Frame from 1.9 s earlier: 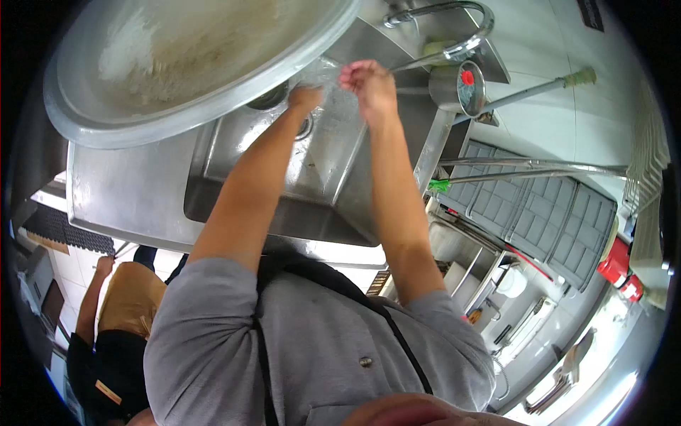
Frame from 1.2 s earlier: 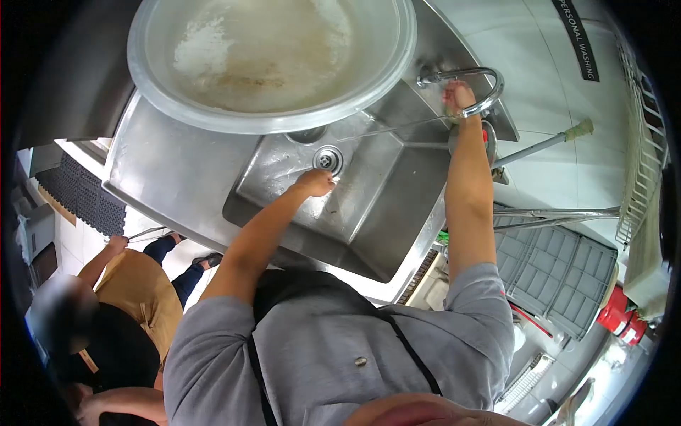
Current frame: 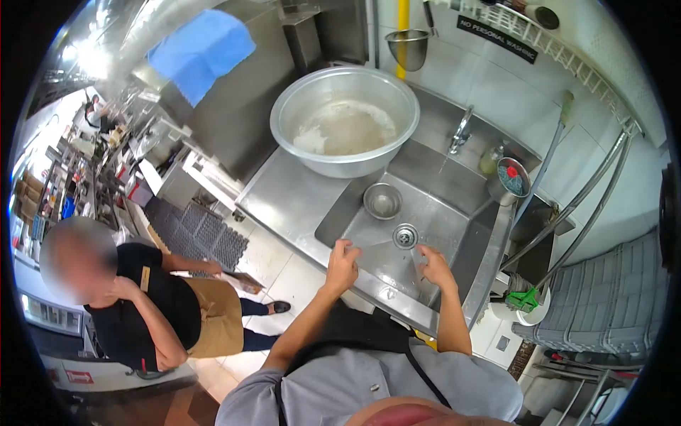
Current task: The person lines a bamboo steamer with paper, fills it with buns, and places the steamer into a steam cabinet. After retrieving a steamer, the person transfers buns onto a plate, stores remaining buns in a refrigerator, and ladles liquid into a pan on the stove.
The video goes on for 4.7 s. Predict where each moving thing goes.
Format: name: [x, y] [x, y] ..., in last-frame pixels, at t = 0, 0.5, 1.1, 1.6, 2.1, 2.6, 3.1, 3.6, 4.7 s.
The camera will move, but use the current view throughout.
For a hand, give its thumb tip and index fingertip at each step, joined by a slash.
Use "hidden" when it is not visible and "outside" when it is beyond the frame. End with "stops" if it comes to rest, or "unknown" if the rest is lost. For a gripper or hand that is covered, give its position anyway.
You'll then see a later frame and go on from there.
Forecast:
left hand: [352, 260]/[360, 252] [311, 255]/[314, 248] [273, 337]/[275, 339] [285, 351]/[289, 351] [236, 288]/[239, 290] [229, 274]/[233, 275] [195, 279]/[202, 284] [177, 267]/[181, 272] [133, 247]/[133, 248]
right hand: [425, 265]/[420, 249] [431, 246]/[428, 233] [340, 198]/[332, 184] [270, 195]/[264, 189] [202, 212]/[203, 205] [205, 224]/[204, 221] [151, 198]/[150, 200] [152, 213]/[152, 217] [121, 207]/[121, 208]

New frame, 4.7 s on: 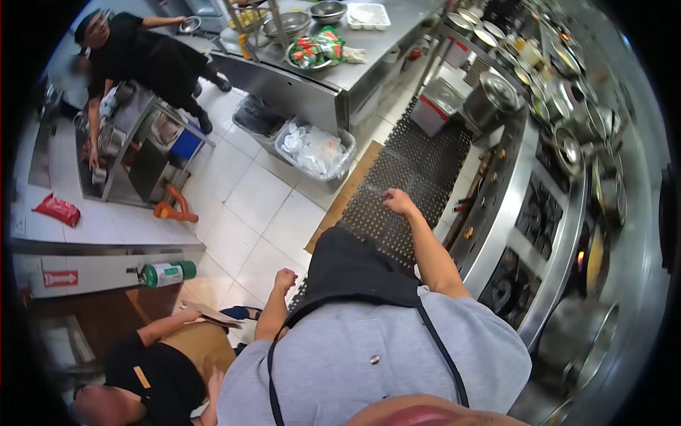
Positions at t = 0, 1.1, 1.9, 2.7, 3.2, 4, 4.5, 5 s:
off-white wiping cloth: [352, 54] [360, 35] [389, 38] [362, 38] [351, 44] [348, 52] [347, 56] [348, 51]
left hand: [296, 275]/[296, 275] [308, 180]/[309, 182] [372, 103]/[368, 107] [385, 44]/[373, 37] [367, 38]/[355, 34] [354, 39]/[344, 37] [361, 42]/[352, 41] [372, 40]/[365, 40]
right hand: [384, 203]/[383, 195] [372, 38]/[367, 33] [398, 43]/[390, 41] outside unknown

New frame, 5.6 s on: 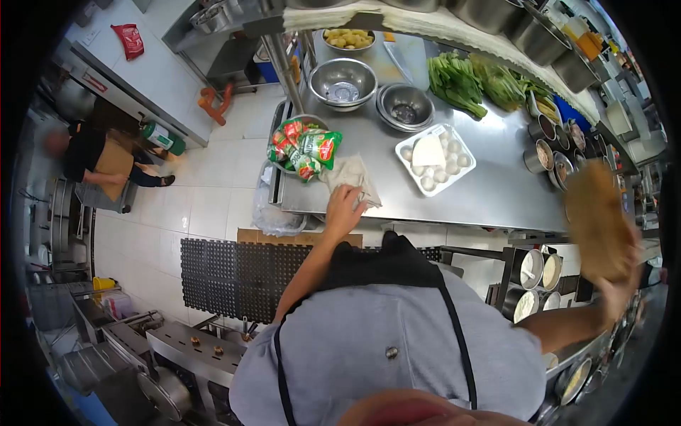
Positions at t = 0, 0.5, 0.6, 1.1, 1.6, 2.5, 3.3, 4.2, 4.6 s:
small round bamboo steamer: [598, 222] [494, 177] stops
large yellow-handled knife: [305, 63] [305, 63] [305, 63] hidden hidden hidden [214, 77] [488, 103] [507, 179]
left hand: [364, 204]/[359, 191] [348, 209]/[341, 202] [338, 211]/[330, 206] [315, 290]/[310, 294] [234, 188]/[235, 190] [236, 38]/[233, 34] [144, 93]/[139, 90] [336, 113]/[331, 86] [482, 213]/[495, 202]
right hand: [590, 273]/[619, 235] [496, 188]/[501, 177] [488, 152]/[490, 141] [397, 75]/[398, 78] [407, 154]/[414, 151] [447, 189]/[446, 182] [435, 187]/[431, 178] [446, 206]/[440, 203] [506, 187]/[500, 181]

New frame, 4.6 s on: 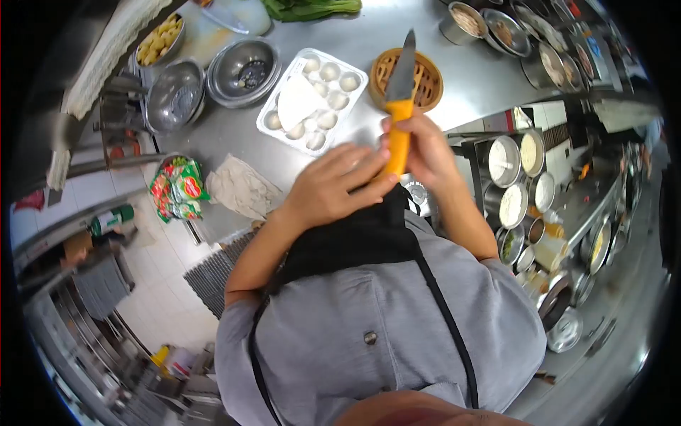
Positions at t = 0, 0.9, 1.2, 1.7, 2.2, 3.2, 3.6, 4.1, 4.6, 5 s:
large yellow-handled knife: [400, 102] [337, 33] [327, 23] [338, 6] [385, 59] [411, 29] [355, 46] [336, 54] [362, 53] [354, 23]
white plastic tray of buns: [312, 101] [312, 100] [312, 101] [310, 99] [309, 101] [312, 104] [320, 125] [322, 122] [326, 125] [299, 138]
left hand: [370, 183]/[378, 166] [287, 113]/[259, 113] [289, 112]/[259, 112] [286, 111]/[255, 110] [286, 112]/[255, 111] [288, 117]/[255, 115] [283, 114]/[269, 117] [282, 103]/[277, 106] [280, 110]/[278, 114] [263, 137]/[253, 141]
right hand: [400, 118]/[391, 107] [342, 33]/[312, 46] [319, 42]/[315, 43] [336, 15]/[336, 11] [394, 54]/[379, 61] [406, 48]/[409, 43] [375, 44]/[340, 44] [347, 51]/[317, 53] [369, 54]/[339, 55] [366, 29]/[349, 17]

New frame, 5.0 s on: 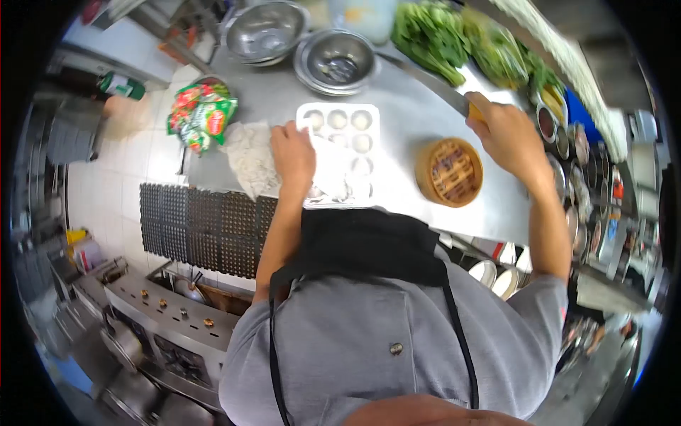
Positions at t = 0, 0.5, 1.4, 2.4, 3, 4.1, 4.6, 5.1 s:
large yellow-handled knife: [463, 104] [200, 93] hidden [197, 54] stops
white plastic tray of buns: [337, 154] [343, 159] [342, 151] [389, 171] [373, 145] [363, 142] [355, 146] [355, 146]
round perforated paper liner: [330, 165] [330, 165] [330, 165] [330, 165] [330, 165] [344, 142] [378, 123] [365, 136]
left hand: [310, 131]/[300, 127] [334, 112]/[327, 92] [332, 129]/[330, 108] [371, 138]/[364, 136] [350, 172]/[339, 160] [314, 141]/[318, 125] [343, 119]/[337, 104] [376, 116]/[362, 107]
right hand: [473, 121]/[468, 100] [166, 107]/[164, 98] [202, 102]/[204, 82] [387, 140]/[390, 146] [379, 157]/[378, 142] [359, 139]/[362, 137] [407, 134]/[413, 132] [416, 168]/[423, 155]

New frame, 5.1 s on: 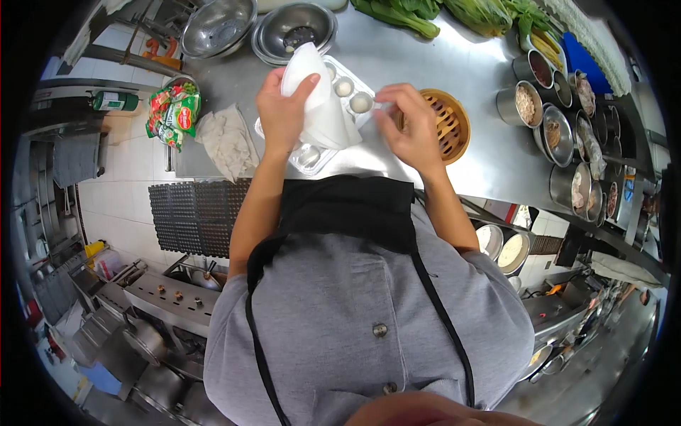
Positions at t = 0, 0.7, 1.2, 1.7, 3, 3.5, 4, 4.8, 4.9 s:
white plastic tray of buns: [317, 119] [317, 119] [317, 119] [317, 119] [317, 119] [317, 119] [317, 115] [344, 141] [355, 147]
round perforated paper liner: [319, 101] [423, 115] [448, 121] [441, 118] [433, 124] [431, 126] [437, 129] stops
folded white paper liner: [305, 72] [393, 107] [405, 127] [400, 122] [392, 154] [318, 126] [249, 107] [250, 115] [250, 115]
left hand: [317, 77]/[303, 72] [403, 94]/[394, 76] [406, 111]/[405, 103] [402, 108]/[400, 100] [393, 144]/[401, 143] [387, 144]/[399, 138] [235, 110]/[230, 93] [300, 115]/[302, 129] [308, 117]/[312, 130]
right hand: [369, 123]/[373, 108] [444, 127]/[437, 128] [479, 129]/[497, 113] [430, 140]/[430, 116] [438, 152]/[442, 152] [441, 146]/[424, 114] [338, 144]/[347, 152] [375, 149]/[382, 147] [380, 159]/[395, 142]

